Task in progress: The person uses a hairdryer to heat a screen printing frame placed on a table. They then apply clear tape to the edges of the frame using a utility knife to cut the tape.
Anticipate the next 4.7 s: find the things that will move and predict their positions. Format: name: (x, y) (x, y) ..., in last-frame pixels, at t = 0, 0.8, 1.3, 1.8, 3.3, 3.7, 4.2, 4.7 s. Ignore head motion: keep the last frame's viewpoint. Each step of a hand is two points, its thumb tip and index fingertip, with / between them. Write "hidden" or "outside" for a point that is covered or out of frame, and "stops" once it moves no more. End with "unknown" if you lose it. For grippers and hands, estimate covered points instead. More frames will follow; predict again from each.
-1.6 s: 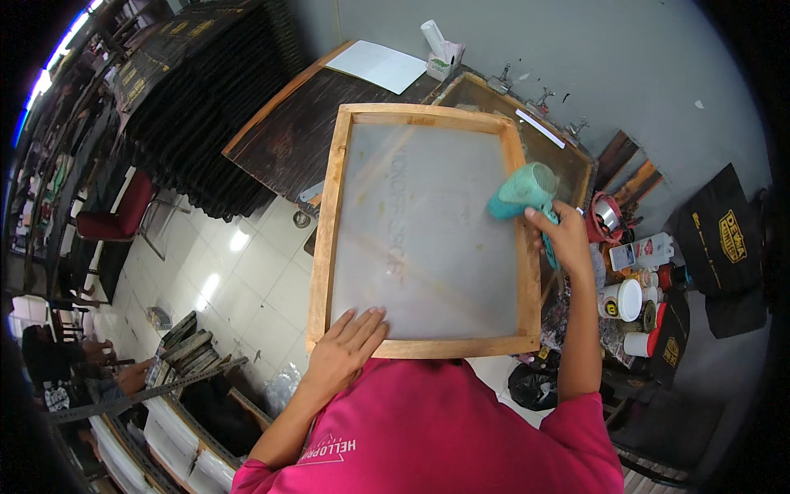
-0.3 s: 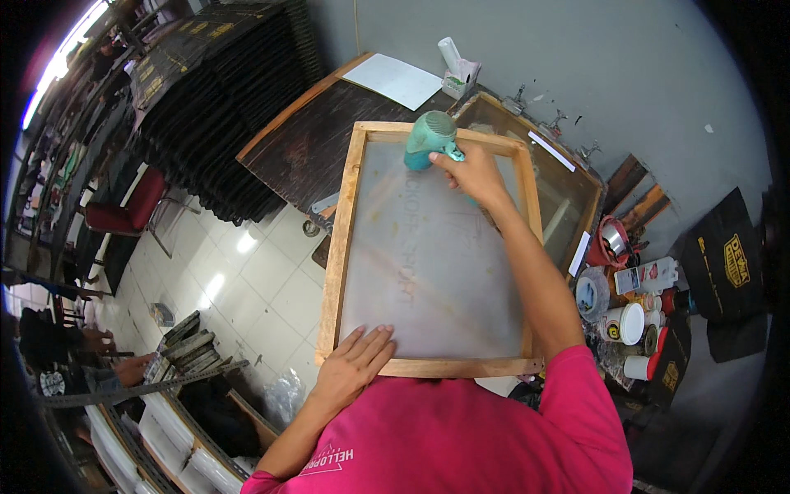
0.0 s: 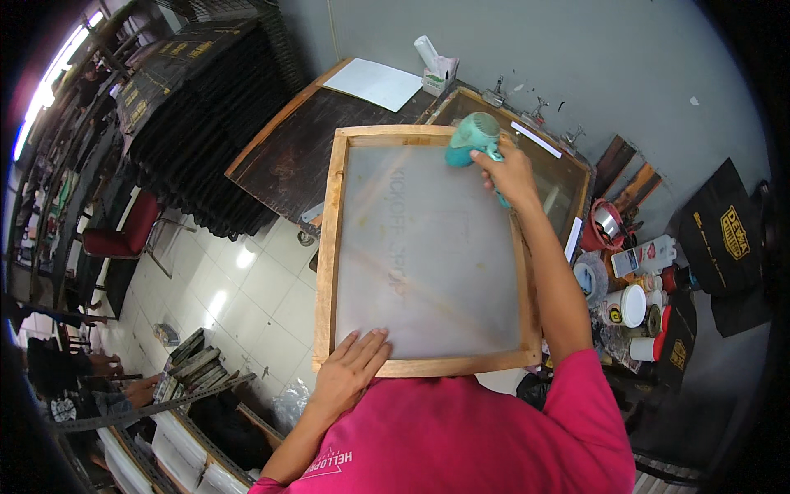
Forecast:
wooden screen printing frame: (427, 249) (424, 251) (415, 249) (410, 255) (419, 250) (425, 251) (421, 251) (427, 244)
teal hairdryer: (475, 140) (514, 248) (427, 289) (396, 185) (515, 183) (525, 226) (509, 242) (608, 263)
left hand: (373, 368)/(387, 343) (368, 366)/(382, 343) (370, 366)/(383, 341) (375, 369)/(388, 342) (371, 368)/(385, 344) (368, 367)/(384, 344) (368, 366)/(383, 342) (349, 376)/(370, 340)
right hand: (475, 153)/(484, 163) (520, 270)/(532, 276) (439, 315)/(461, 302) (404, 206)/(424, 210) (519, 200)/(527, 213) (529, 248)/(537, 258) (515, 267)/(527, 272) (614, 312)/(615, 285)

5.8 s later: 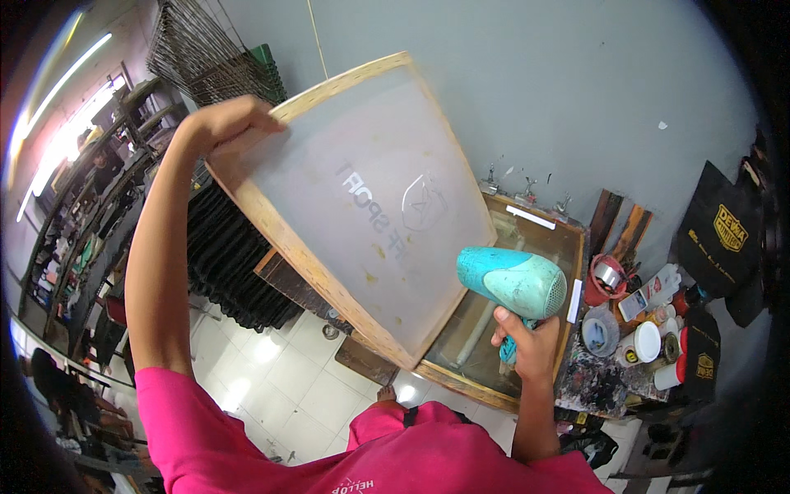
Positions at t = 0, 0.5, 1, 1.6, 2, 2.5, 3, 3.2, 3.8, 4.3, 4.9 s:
wooden screen printing frame: (364, 204) (398, 266) (454, 283) (460, 288) (455, 282) stops
teal hairdryer: (513, 283) (470, 297) (469, 322) (428, 313) (437, 292) (549, 316) (551, 242) (535, 223) (473, 218) (452, 254) (505, 316)
left hand: (285, 127)/(280, 135) (292, 245)/(300, 260) (356, 272)/(361, 279) (370, 290)/(362, 278) (378, 288)/(360, 253) (391, 299)/(368, 269) (394, 300)/(367, 275) (393, 302)/(366, 277) unknown
right hand: (499, 311)/(503, 298) (456, 324)/(463, 319) (446, 343)/(458, 339) (412, 334)/(433, 324) (424, 312)/(443, 305) (539, 334)/(546, 335) (546, 258)/(550, 269) (530, 237)/(536, 249) (474, 235)/(481, 242) (454, 272)/(462, 275) (504, 337)/(514, 332)

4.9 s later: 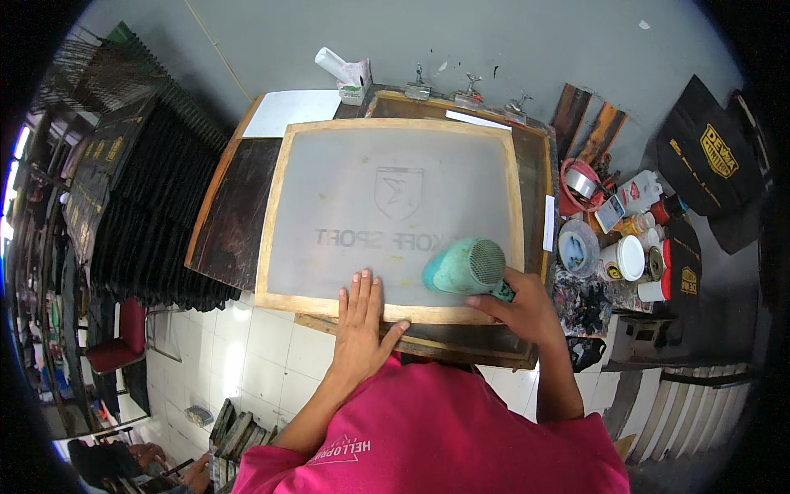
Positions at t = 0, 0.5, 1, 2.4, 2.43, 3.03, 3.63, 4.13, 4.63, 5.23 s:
teal hairdryer: (467, 268) (536, 249) (504, 244) (431, 121) (438, 120) (534, 162) (583, 309) (581, 408) (443, 386) (423, 357)
right hand: (470, 301)/(482, 283) (531, 275)/(536, 276) (501, 273)/(505, 268) (423, 141)/(436, 151) (429, 137)/(442, 148) (527, 179)/(532, 190) (578, 330)/(570, 329) (587, 406)/(587, 403) (479, 392)/(476, 391) (451, 355)/(449, 354)

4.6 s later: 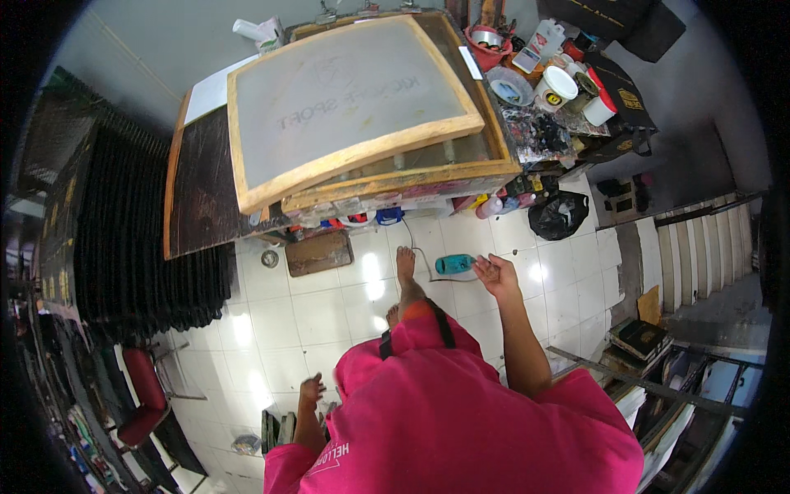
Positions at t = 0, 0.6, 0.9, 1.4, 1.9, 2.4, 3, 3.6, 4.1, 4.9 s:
wooden screen printing frame: (346, 105) (346, 105) (346, 105) (346, 105) (346, 105) (346, 105) (346, 105) (342, 102) (308, 12) (371, 87)
teal hairdryer: (454, 264) (422, 246) (417, 231) (429, 232) (438, 222) hidden hidden hidden hidden hidden
left hand: (319, 371)/(322, 378) (325, 350)/(325, 348) (316, 358)/(315, 360) (332, 316)/(328, 317) (337, 284)/(337, 285) (338, 291)/(340, 294) (231, 241)/(249, 249) (237, 118)/(240, 147) (165, 102)/(192, 77) (281, 111)/(266, 100)
right hand: (490, 254)/(487, 255) (446, 232)/(444, 231) (424, 232)/(421, 233) (428, 239)/(427, 241) (461, 243)/(459, 241) (480, 286)/(487, 289) (566, 136)/(567, 131) (451, 75)/(446, 84) (493, 9)/(476, 13) (475, 79)/(467, 56)

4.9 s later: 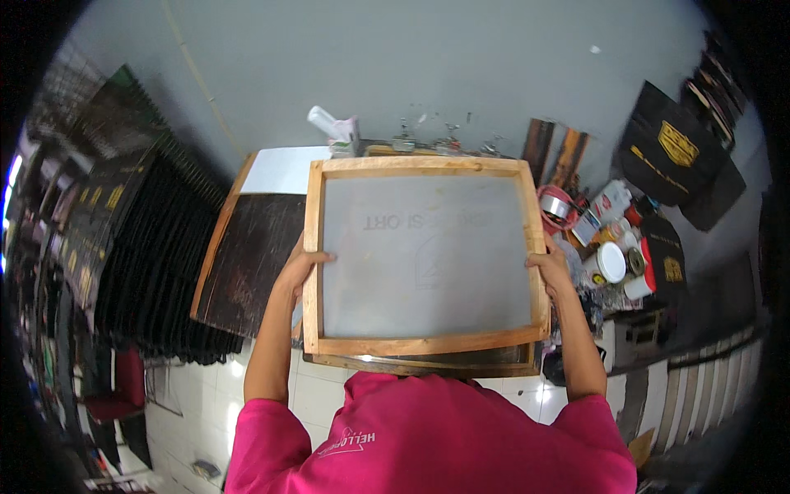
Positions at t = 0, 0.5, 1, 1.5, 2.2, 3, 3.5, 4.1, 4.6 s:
red utility knife: hidden hidden hidden hidden hidden (591, 214) (583, 192) (595, 190) (593, 201)
left hand: (332, 257)/(321, 227) (331, 246)/(331, 241) (292, 399)/(304, 406) (326, 418)/(329, 419) (329, 416)/(326, 418) (326, 406)/(326, 409) stops
right hand: (528, 262)/(528, 231) (536, 258)/(543, 243) (545, 202)/(548, 201) (545, 198)/(546, 198) (586, 184)/(593, 186) (602, 181)/(597, 188) (580, 193)/(583, 187) (595, 196)/(597, 188) (564, 200)/(568, 195)

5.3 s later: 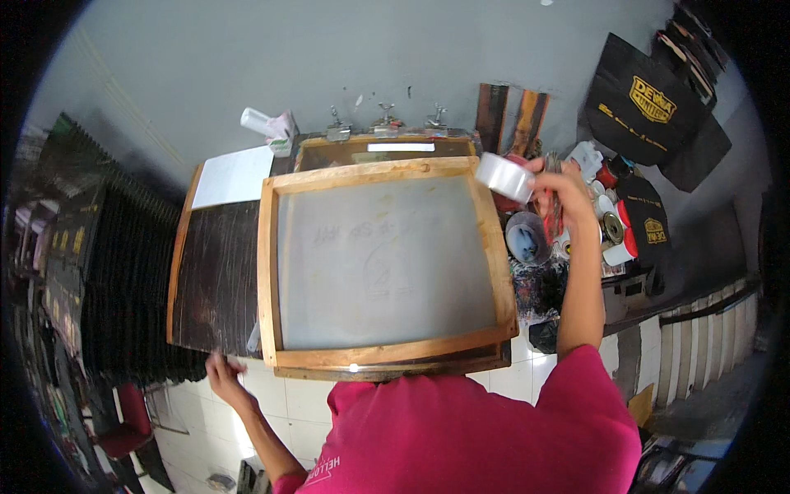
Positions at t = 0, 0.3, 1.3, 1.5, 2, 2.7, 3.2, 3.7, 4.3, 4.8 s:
roll of clear tape: (505, 178) (335, 299) (272, 364) (273, 372) (286, 374) (304, 348) (361, 363) (371, 356) (371, 349) (274, 360)
red utility knife: (552, 201) (395, 313) (322, 366) (321, 365) (333, 364) (333, 354) (409, 353) (525, 307) (532, 326) (528, 324)
left hand: (215, 353)/(223, 352) (338, 321)/(316, 273) (254, 374)/(250, 338) (246, 373)/(250, 353) (255, 361)/(258, 361) (299, 348)/(295, 342) (362, 372)/(353, 366) (375, 352)/(368, 352) (376, 343)/(370, 346) (279, 365)/(283, 346)
right hand: (533, 181)/(527, 172) (361, 311)/(354, 294) (297, 369)/(294, 354) (299, 369)/(293, 355) (316, 367)/(303, 356) (313, 353)/(317, 348) (388, 347)/(394, 345) (514, 312)/(520, 320) (511, 311)/(519, 322) (519, 307)/(520, 315)

